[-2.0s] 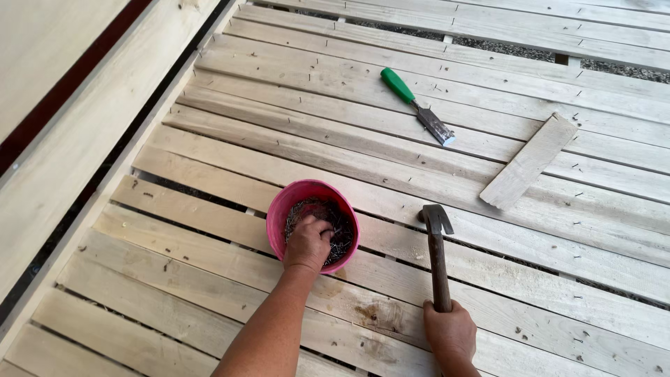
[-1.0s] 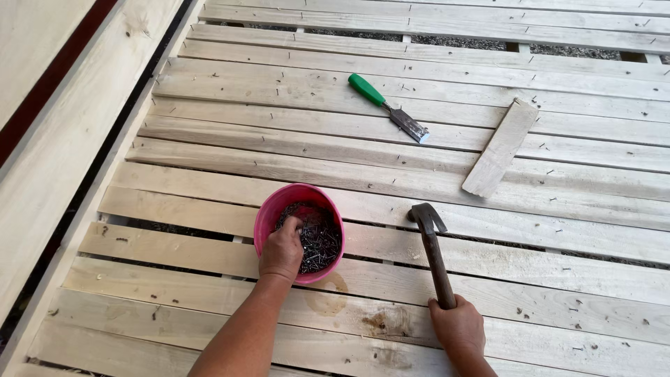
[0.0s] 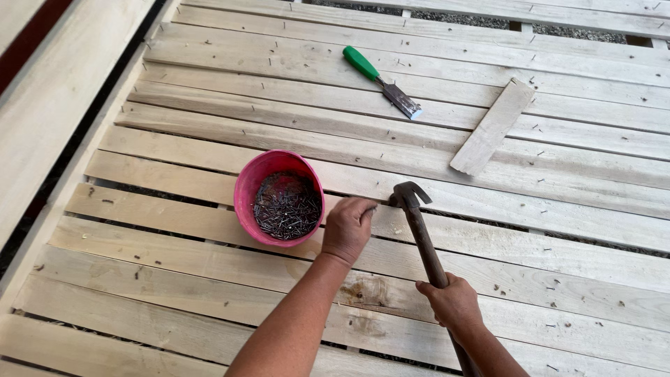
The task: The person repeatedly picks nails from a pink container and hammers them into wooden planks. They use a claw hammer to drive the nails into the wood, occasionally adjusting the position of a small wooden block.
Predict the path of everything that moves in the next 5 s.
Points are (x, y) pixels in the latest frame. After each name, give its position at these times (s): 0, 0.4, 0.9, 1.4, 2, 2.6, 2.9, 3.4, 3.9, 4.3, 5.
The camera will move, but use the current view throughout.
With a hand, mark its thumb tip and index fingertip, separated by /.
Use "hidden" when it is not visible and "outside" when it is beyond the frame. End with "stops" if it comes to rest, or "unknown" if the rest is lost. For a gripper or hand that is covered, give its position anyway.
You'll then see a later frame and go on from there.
claw hammer: (427, 249) (422, 266) (416, 267) (411, 267) (423, 251) (425, 244) (422, 253) (431, 254) (431, 252) (437, 256) (436, 272)
small metal nail: hidden hidden hidden hidden hidden hidden hidden hidden hidden (295, 197) (311, 192)
left hand: (370, 208)/(372, 206) (369, 219)/(368, 216) (371, 220)/(369, 219) (369, 222)/(369, 221) (357, 239)/(356, 216) (361, 233)/(360, 213) (363, 232)/(362, 211) (306, 207)/(305, 193) (307, 209)/(310, 206) (299, 197)/(300, 191) (315, 193)/(314, 190)
right hand: (418, 286)/(430, 292) (414, 307)/(424, 317) (412, 311)/(422, 318) (415, 313)/(421, 317) (422, 296)/(431, 291) (432, 288)/(439, 289) (439, 298)/(446, 293) (429, 293)/(436, 293) (430, 291)/(436, 294) (430, 293)/(436, 300) (430, 314)/(440, 320)

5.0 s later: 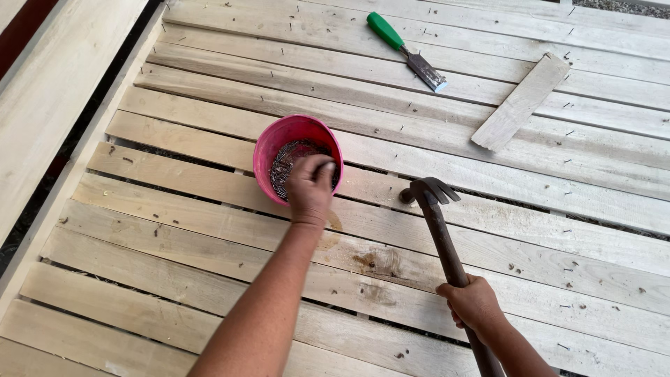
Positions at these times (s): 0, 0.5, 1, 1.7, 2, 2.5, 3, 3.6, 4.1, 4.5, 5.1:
claw hammer: (447, 253) (442, 264) (439, 267) (426, 270) (440, 254) (442, 256) (453, 258) (453, 260) (453, 259) (454, 254) (455, 283)
pink container of nails: (297, 159) (297, 159) (297, 159) (297, 159) (297, 159) (297, 159) (297, 159) (297, 177) (294, 193) stops
small metal nail: (326, 165) (375, 217) (383, 217) stops
small metal nail: hidden hidden hidden hidden hidden hidden hidden hidden hidden (312, 200) (373, 245)
left hand: (330, 167)/(329, 163) (379, 219)/(376, 217) (383, 220)/(380, 218) (379, 223)/(380, 220) (362, 218)/(365, 219) (366, 216)/(369, 217) (354, 183)/(355, 180) (307, 197)/(306, 191) (307, 208)/(306, 205) (314, 199)/(314, 192) (380, 243)/(381, 239)
right hand: (438, 293)/(447, 299) (438, 309)/(447, 311) (436, 311)/(447, 315) (433, 322)/(442, 323) (438, 300)/(445, 298) (452, 307)/(458, 303) (455, 306)/(464, 298) (458, 301)/(463, 299) (457, 301)/(462, 305) (456, 300)/(463, 303) (460, 339)/(467, 342)

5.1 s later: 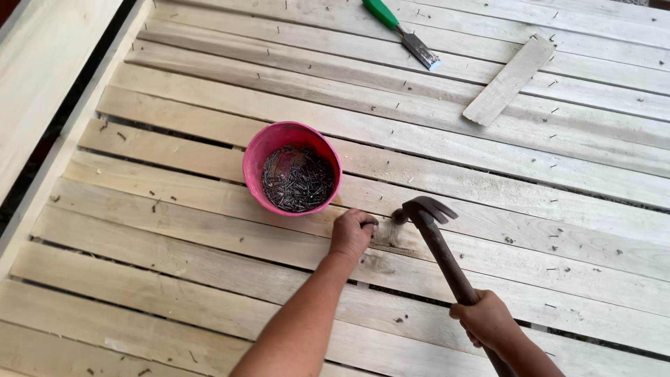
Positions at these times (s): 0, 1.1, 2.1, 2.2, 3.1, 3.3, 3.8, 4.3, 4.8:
claw hammer: (446, 262) (431, 276) (428, 263) (442, 256) (448, 257) (432, 263) (440, 265) stops
left hand: (374, 225)/(375, 221) (369, 228)/(370, 226) (354, 225)/(358, 225) (355, 225)/(358, 227) (310, 181)/(313, 176) (308, 179)/(312, 178) (318, 185)/(315, 184) (313, 184)/(312, 168) (318, 178)/(321, 176)
right hand: (452, 314)/(458, 316) (440, 324)/(446, 319) (430, 319)/(438, 316) (435, 311)/(442, 313) (441, 312)/(448, 315) (436, 321)/(443, 322) (441, 312)/(445, 313) stops

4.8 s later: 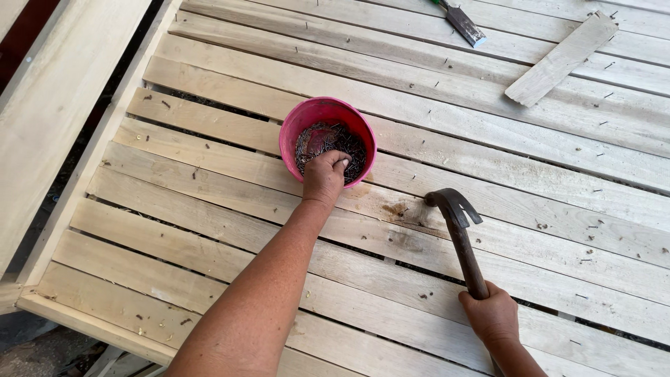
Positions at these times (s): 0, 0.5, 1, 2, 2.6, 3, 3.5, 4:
claw hammer: (465, 253) (466, 253) (464, 244) (456, 268) (446, 278) (450, 280) (448, 277) (449, 270)
small metal nail: (343, 162) (388, 207) (386, 223) (388, 228) (386, 229) stops
left hand: (347, 158)/(350, 156) (397, 213)/(396, 204) (392, 225)/(392, 221) (388, 231)/(389, 229) (392, 231)/(391, 229) (393, 234)/(393, 234) (378, 233)/(374, 232) (369, 228)/(373, 231)
right hand: (463, 295)/(466, 299) (464, 295)/(468, 296) (460, 288)/(464, 290) (457, 321)/(466, 319) (452, 329)/(460, 325) (454, 331)/(462, 327) (454, 330)/(461, 324) (459, 323)/(465, 313)

